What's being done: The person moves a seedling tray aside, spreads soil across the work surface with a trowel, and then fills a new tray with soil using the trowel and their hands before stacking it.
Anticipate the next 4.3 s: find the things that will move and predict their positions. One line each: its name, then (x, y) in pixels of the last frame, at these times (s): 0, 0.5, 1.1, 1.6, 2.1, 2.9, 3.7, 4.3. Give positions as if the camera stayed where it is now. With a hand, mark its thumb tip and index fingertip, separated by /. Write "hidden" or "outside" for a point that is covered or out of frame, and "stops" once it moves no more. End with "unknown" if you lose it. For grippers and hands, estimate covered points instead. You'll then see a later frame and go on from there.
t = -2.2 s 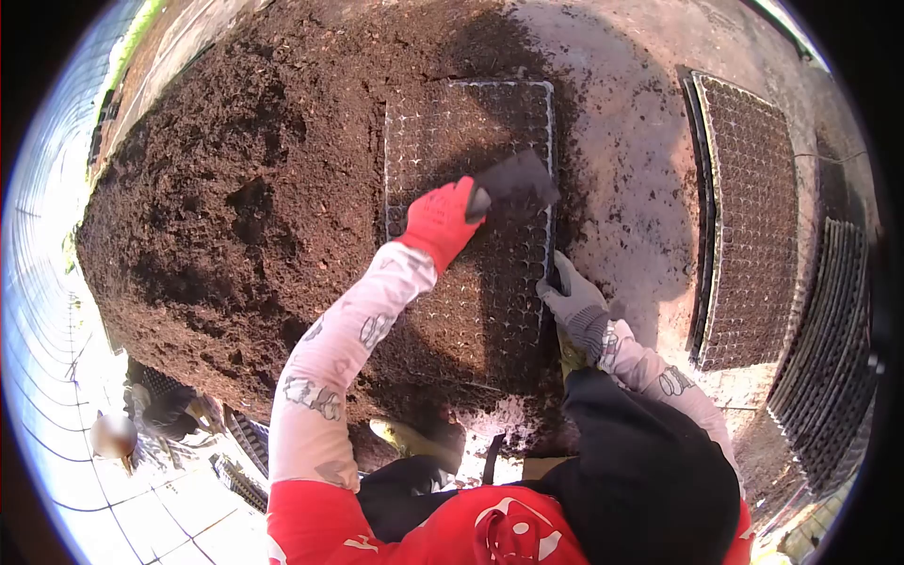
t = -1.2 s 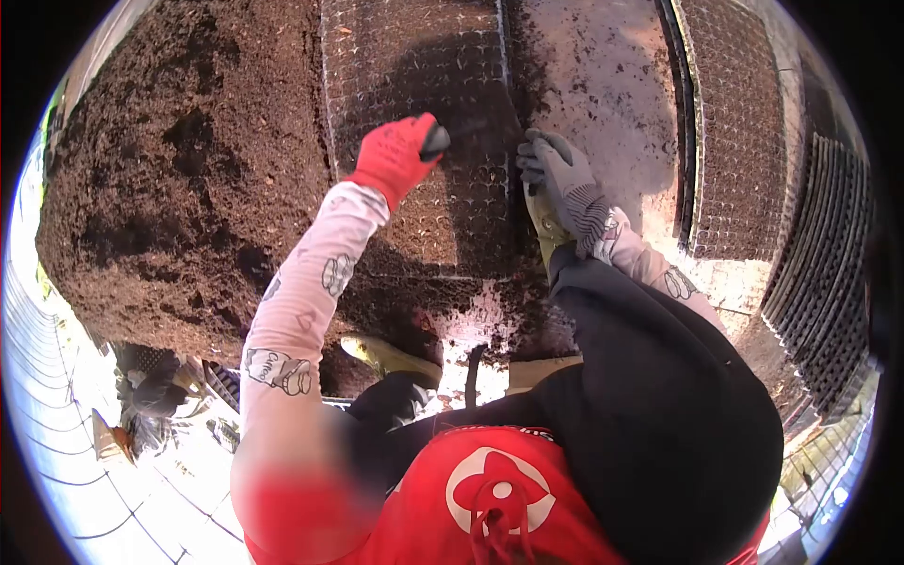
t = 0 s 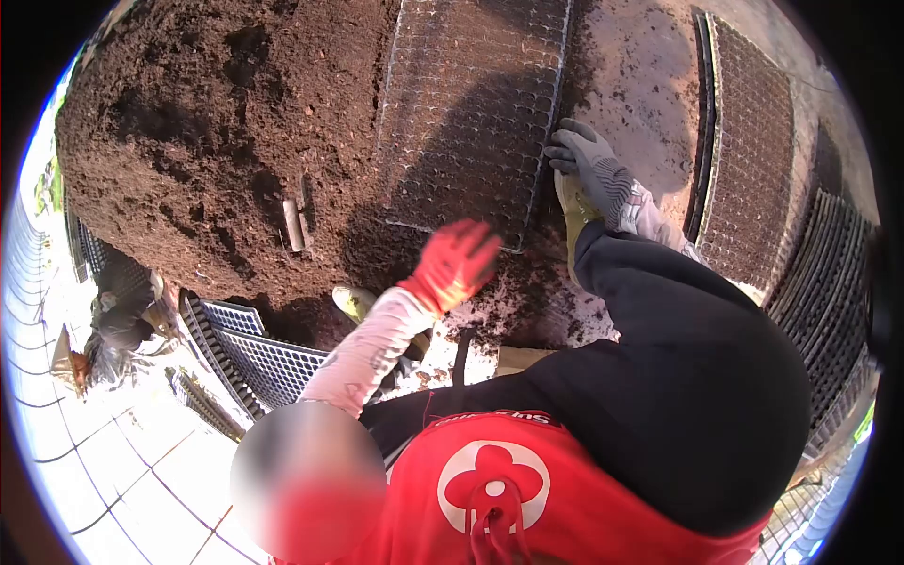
soil-filled seedling tray: (473, 110) (473, 110) (473, 110) (458, 81) (479, 110) (484, 117) (486, 128) (491, 126)
left hand: (485, 265)/(494, 234) (397, 244)/(367, 221) (538, 185)/(559, 160) (554, 135)/(572, 108) (585, 103)/(607, 92) outside (414, 74)/(406, 68) (383, 247)/(369, 228)
right hand: (565, 132)/(564, 124) (579, 178)/(570, 162) (592, 208)/(583, 199) (533, 164)/(543, 144) (551, 203)/(560, 180) stops

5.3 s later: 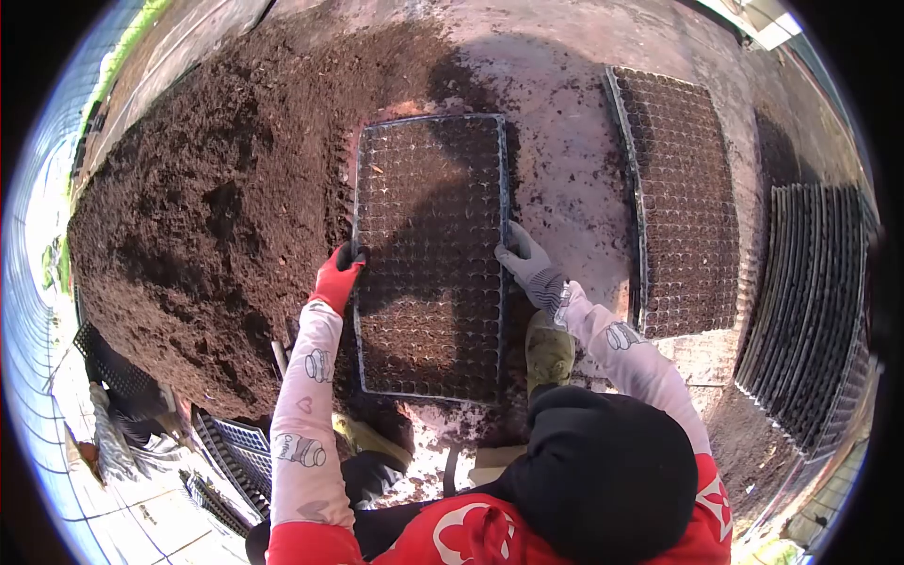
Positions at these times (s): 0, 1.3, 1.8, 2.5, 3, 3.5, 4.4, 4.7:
soil-filled seedling tray: (431, 254) (432, 257) (537, 245) (695, 181) (659, 169) (682, 176) (641, 147) (643, 140)
left hand: (359, 259)/(345, 237) (359, 275)/(348, 248) (388, 230)/(380, 199) (672, 189)/(643, 152) (667, 204)/(640, 169) (663, 213)/(631, 175) (656, 282)/(637, 236) (655, 283)/(635, 238)
right hand: (498, 249)/(505, 222) (505, 278)/(518, 244) (570, 241)/(577, 203) (759, 214)/(761, 195) unknown

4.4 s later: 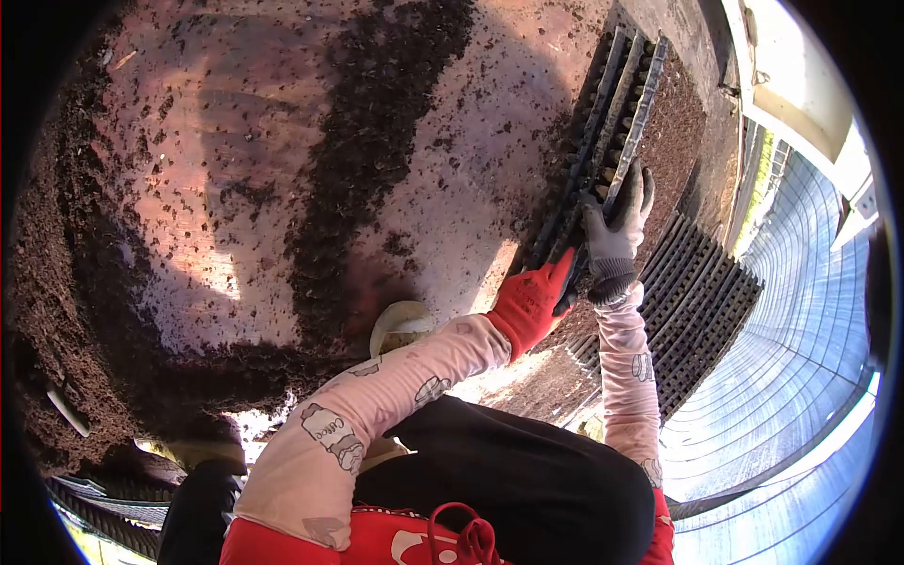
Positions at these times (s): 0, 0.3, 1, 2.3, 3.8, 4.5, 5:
flat metal trowel: (68, 411) (68, 411) (68, 411) (68, 411) (63, 403) (54, 318) (99, 356)
soil-filled seedling tray: (653, 177) (661, 172) (665, 393) stops
right hand: (590, 201)/(637, 165) (586, 201)/(629, 164) (581, 219)/(646, 186) outside unknown

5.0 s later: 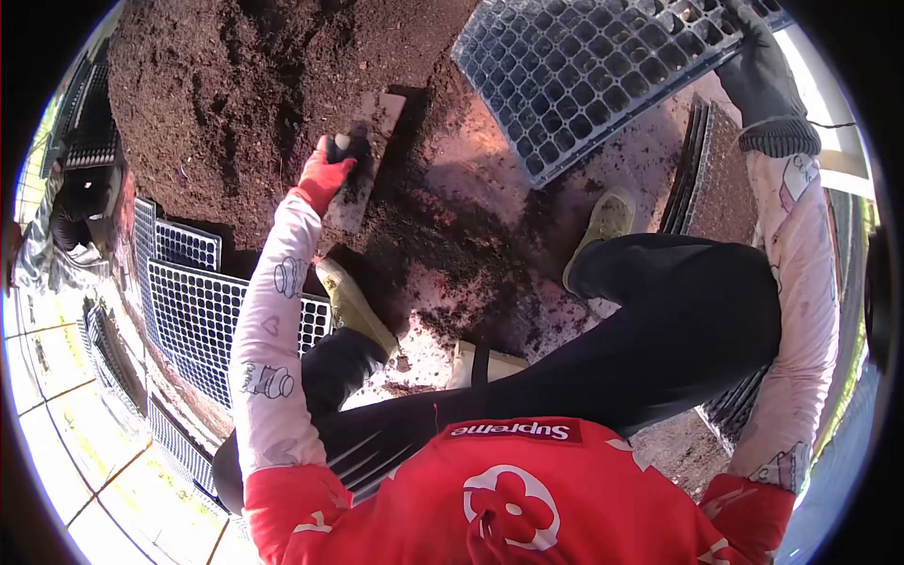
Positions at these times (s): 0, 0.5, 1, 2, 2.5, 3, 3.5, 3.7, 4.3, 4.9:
flat metal trowel: (362, 158) (430, 239) (348, 142) (569, 183) (609, 115) (550, 12) (582, 110) (597, 137) outside (576, 4)
black plastic seedling tray: (600, 64) (621, 68) (633, 79) (755, 64) (765, 64) (753, 85) (751, 54) (774, 57) (727, 69) (730, 73)
left hand: (358, 164)/(345, 141) (407, 250)/(419, 217) (336, 149)/(330, 125) (556, 179)/(538, 158) (591, 115)/(579, 100) (548, 18)/(534, 17) (571, 113)/(558, 100) (590, 140)/(577, 124) outside (570, 8)/outside
right hand: (724, 9)/outside (748, 30)/(731, 15) (752, 22)/(733, 4) unknown

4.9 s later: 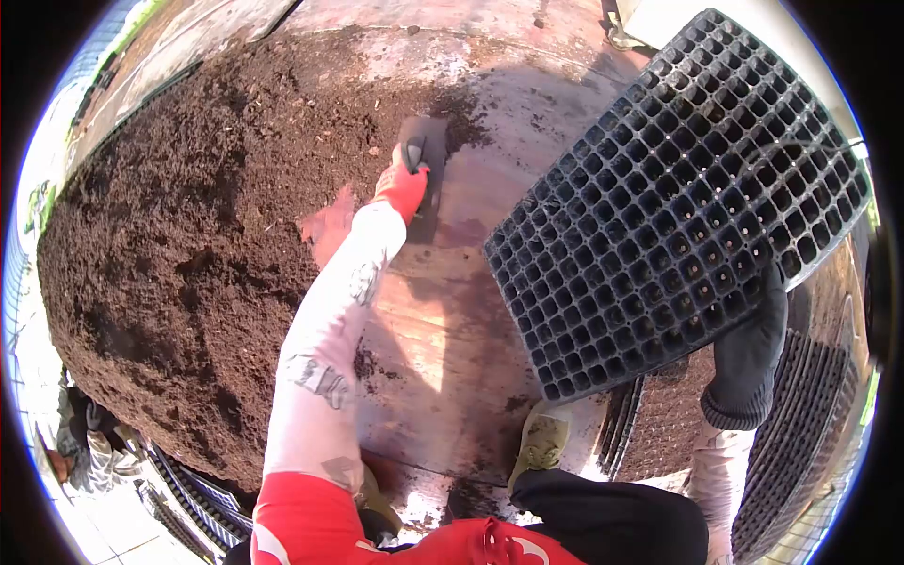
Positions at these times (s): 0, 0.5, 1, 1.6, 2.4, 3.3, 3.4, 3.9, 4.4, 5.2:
flat metal trowel: (421, 169) (415, 133) (264, 317) (410, 387) (237, 383) (249, 309) (223, 321) (260, 275) (333, 236) (266, 280)
black plastic seedling tray: (675, 219) (666, 234) (680, 280) (606, 287) (381, 358) (393, 342) (398, 334) (398, 316) (399, 320) (400, 323)
left hand: (424, 164)/(402, 144) (405, 131)/(404, 136) (264, 319)/(260, 313) (420, 383)/(406, 359) (258, 369)/(236, 366) (284, 331)/(262, 306) (255, 328)/(233, 311) (298, 277)/(273, 260) (364, 265)/(348, 233) (292, 308)/(272, 277)
right hand: (781, 291)/(763, 247) (780, 291)/(759, 252) (795, 304)/(791, 284) (757, 311)/(744, 283) (407, 334)/(402, 321) (422, 311)/(424, 300) (436, 321)/(441, 307) (447, 316)/(444, 283) (446, 317)/(449, 288) (392, 291)/(392, 253)

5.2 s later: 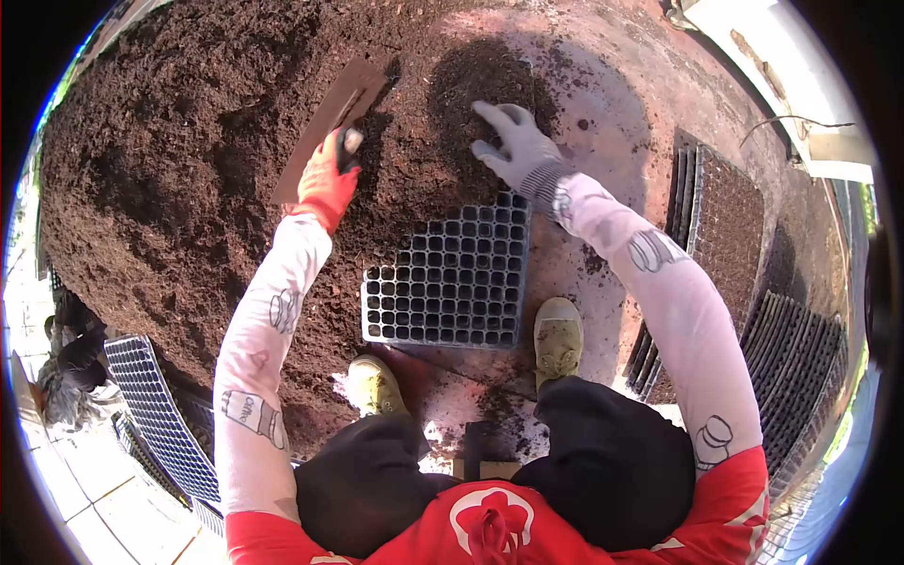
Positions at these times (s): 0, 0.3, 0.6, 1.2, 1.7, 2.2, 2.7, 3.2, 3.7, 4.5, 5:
flat metal trowel: (333, 130) (275, 213) (261, 273) (277, 265) stops
left hand: (355, 166)/(342, 128) (298, 241)/(275, 215) (275, 298)/(253, 279) (286, 283)/(269, 266) (287, 280)/(270, 265) (289, 276)/(271, 263) stops
right hand: (489, 147)/(493, 115) (476, 120)/(475, 109) (500, 62)/(501, 47) (442, 269)/(426, 239) (490, 143)/(483, 118) (463, 184)/(461, 154) (456, 280)/(432, 257) (442, 289)/(438, 249) (388, 256)/(378, 254) (373, 271)/(361, 237) (457, 297)/(444, 281)

